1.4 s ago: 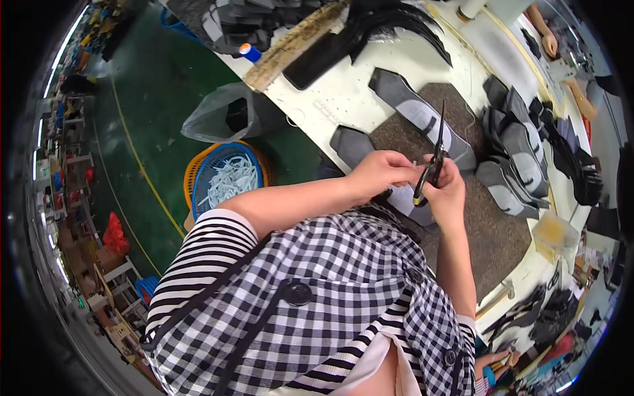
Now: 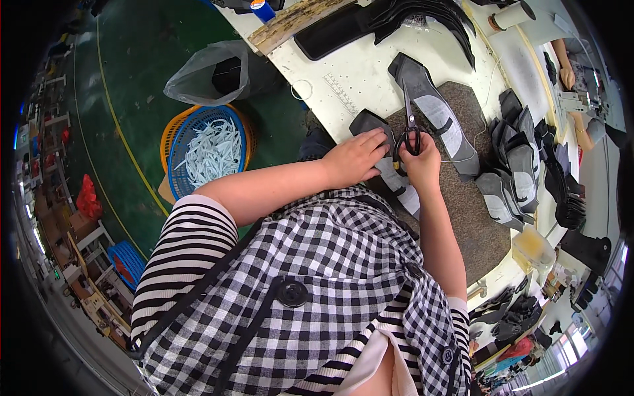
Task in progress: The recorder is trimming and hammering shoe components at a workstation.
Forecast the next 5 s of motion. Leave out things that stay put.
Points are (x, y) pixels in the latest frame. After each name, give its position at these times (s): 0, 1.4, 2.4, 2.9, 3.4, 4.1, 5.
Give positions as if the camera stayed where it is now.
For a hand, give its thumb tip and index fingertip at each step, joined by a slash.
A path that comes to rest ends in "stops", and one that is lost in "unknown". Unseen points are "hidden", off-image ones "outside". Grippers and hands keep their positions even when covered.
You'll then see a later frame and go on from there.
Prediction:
black-handled scissors: (410, 126) (435, 176) (444, 186) (417, 161) (435, 172) (434, 227) (429, 221)
thin white reinforcement tape: (466, 158) (457, 156) (458, 154) (470, 135) (473, 144) (453, 163) (453, 163)
left hand: (377, 173)/(387, 147) (375, 166)/(397, 155) (398, 199)/(418, 186) (381, 186)/(404, 169) (381, 186)/(409, 171) (373, 189)/(410, 183) (373, 187)/(409, 185)
right hand: (400, 145)/(409, 138) (423, 192)/(434, 188) (430, 192)/(440, 193) (438, 173)/(439, 161) (442, 188)/(447, 177) (427, 240)/(435, 241) (423, 242)/(436, 239)

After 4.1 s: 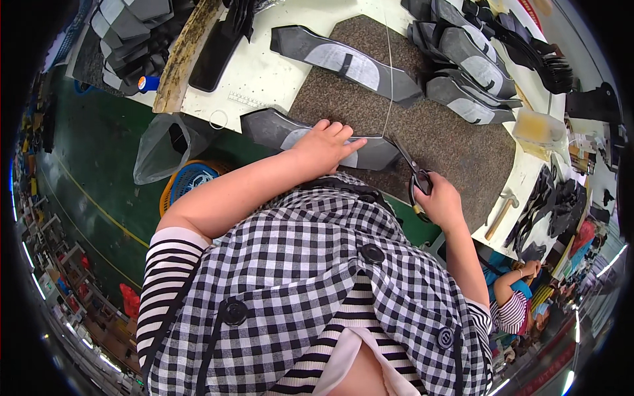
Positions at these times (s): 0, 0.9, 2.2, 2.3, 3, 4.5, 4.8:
black-handled scissors: (414, 167) (406, 164) (518, 104) (520, 102) (450, 87) outside outside
gray shoe upper with white patch: (322, 141) (322, 142) (390, 115) (400, 116) (451, 118) stops
gray shoe upper with white patch: (344, 62) (344, 62) (387, 89) (400, 92) (457, 99) stops
thin white reinforcement tape: (389, 94) (389, 94) (436, 41) (435, 38) (390, 55) hidden hidden
left hand: (332, 165)/(363, 140) (331, 164)/(363, 142) (403, 133)/(422, 112) (435, 140)/(449, 122) (222, 114)/(218, 122) outside (157, 2)/outside
right hand: (412, 184)/(425, 181) (411, 188)/(424, 178) (461, 84)/(478, 88) (462, 82)/(480, 86) (406, 93)/(420, 93) (277, 3)/(283, 8) outside

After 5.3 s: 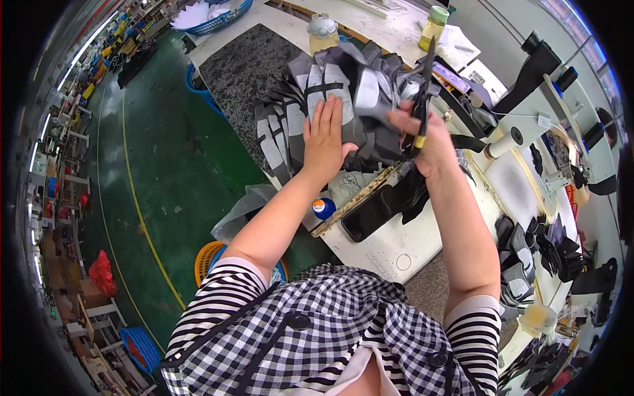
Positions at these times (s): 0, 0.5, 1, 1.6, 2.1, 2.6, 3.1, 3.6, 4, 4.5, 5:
black-handled scissors: (424, 94) (593, 171) (455, 313) (464, 389) (472, 383) (427, 281) (426, 279) (462, 319) (457, 312) (469, 321) (475, 326)
gray shoe upper with white patch: (371, 94) (481, 54) (404, 301) (418, 308) (418, 308) (418, 313) (419, 314) (420, 314) (418, 312) (416, 310) (408, 307)
thin white reinforcement tape: hidden hidden (473, 279) (468, 336) (471, 335) (488, 309) (489, 304) (488, 305) (484, 313) (485, 295) (487, 298)
left hand: (350, 149)/(335, 102) (344, 159)/(339, 103) (408, 265)/(412, 277) (421, 296)/(426, 291) (419, 321)/(431, 306) (403, 315)/(417, 300) (402, 315)/(416, 300) (401, 315)/(424, 302) (404, 319)/(427, 305) (425, 337)/(444, 322) (414, 332)/(439, 322)
right hand: (401, 111)/(407, 102) (595, 159)/(580, 134) (448, 331)/(456, 322) outside (466, 379)/(468, 378) (423, 299)/(431, 295) (424, 300)/(428, 293) (453, 329)/(458, 327) (448, 325)/(455, 323) (457, 331)/(464, 328) (462, 338)/(469, 337)

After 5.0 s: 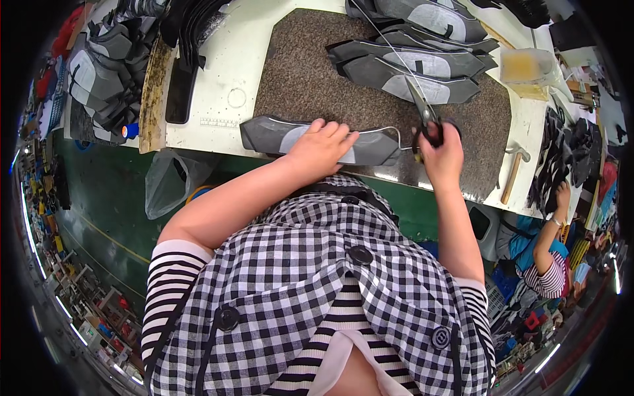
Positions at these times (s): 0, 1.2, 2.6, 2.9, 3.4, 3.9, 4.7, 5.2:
black-handled scissors: (426, 112) (400, 159) (420, 153) (404, 143) (395, 147) (395, 149) (404, 143) (314, 70)
gray shoe upper with white patch: (322, 142) (312, 142) (310, 143) (310, 143) (310, 143) (310, 143) (320, 135) (335, 122)
thin white reinforcement tape: (401, 61) (422, 89) outside outside outside hidden hidden hidden
left hand: (338, 165)/(358, 132) (342, 163)/(357, 134) outside unknown
right hand: (418, 138)/(431, 131) (402, 182)/(419, 169) (417, 169)/(428, 166) (404, 161)/(414, 157) (397, 163)/(407, 161) (396, 168)/(406, 166) (403, 160)/(412, 157) (330, 92)/(332, 71)

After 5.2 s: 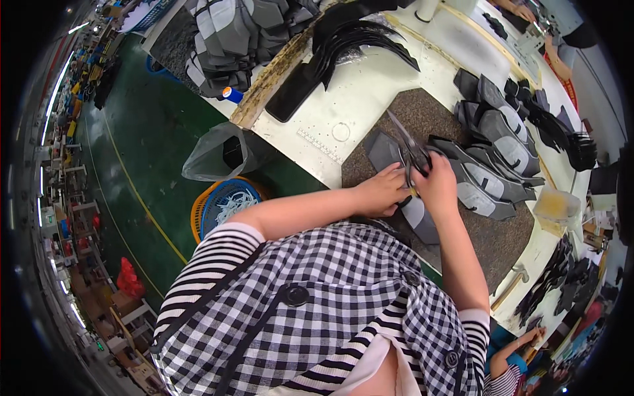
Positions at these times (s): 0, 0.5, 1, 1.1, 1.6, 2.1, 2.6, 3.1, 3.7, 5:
black-handled scissors: (412, 147) (370, 79) (373, 66) stops
wooden-handled hammer: (511, 285) (511, 285) (511, 285) (511, 285) (511, 285) (511, 285) (511, 285) (511, 285) (511, 285) (492, 274)
gray shoe upper with white patch: (404, 193) (407, 193) (407, 193) (407, 193) (415, 198) (409, 200) (405, 200) (449, 229) (446, 229) (447, 239)
gray plastic stool: hidden hidden hidden (352, 294) (349, 298) (376, 283) hidden hidden hidden hidden
left hand: (388, 207)/(411, 189) (339, 158)/(350, 140) (330, 118)/(336, 91) (331, 129)/(342, 103) (389, 213)/(418, 215) (384, 217)/(407, 218) (376, 219)/(402, 220) (439, 246)/(460, 241) (467, 247)/(475, 237) (471, 249)/(473, 247)
right hand: (417, 171)/(426, 156) (355, 80)/(357, 84) (370, 213)/(356, 204) (387, 262)/(380, 254) (343, 271)/(347, 271) (387, 208)/(392, 201) (428, 240)/(434, 231) (478, 303)/(476, 300) (498, 306)/(496, 306) (484, 275)/(487, 271)

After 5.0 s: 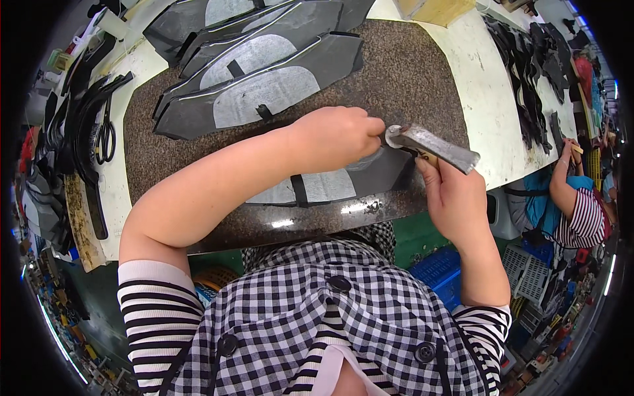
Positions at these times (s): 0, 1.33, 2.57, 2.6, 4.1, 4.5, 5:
wooden-handled hammer: (428, 151) (414, 147) (375, 178) (375, 178) (316, 202) (348, 157) (354, 180)
gray shoe upper with white patch: (309, 180) (316, 190) (317, 199) (316, 201) (295, 218) (336, 193) (338, 196)
left hand: (364, 153)/(364, 146) (347, 165)/(349, 154) (317, 179)/(318, 173) (315, 178)/(315, 173) (266, 217)/(270, 203) (305, 191)/(303, 180) (293, 200)/(302, 184)
right hand: (421, 165)/(420, 155) (409, 162)/(409, 152) (372, 184)/(375, 173) (373, 185)/(376, 174) (325, 210)/(324, 194) (350, 177)/(357, 166) (358, 190)/(363, 180)

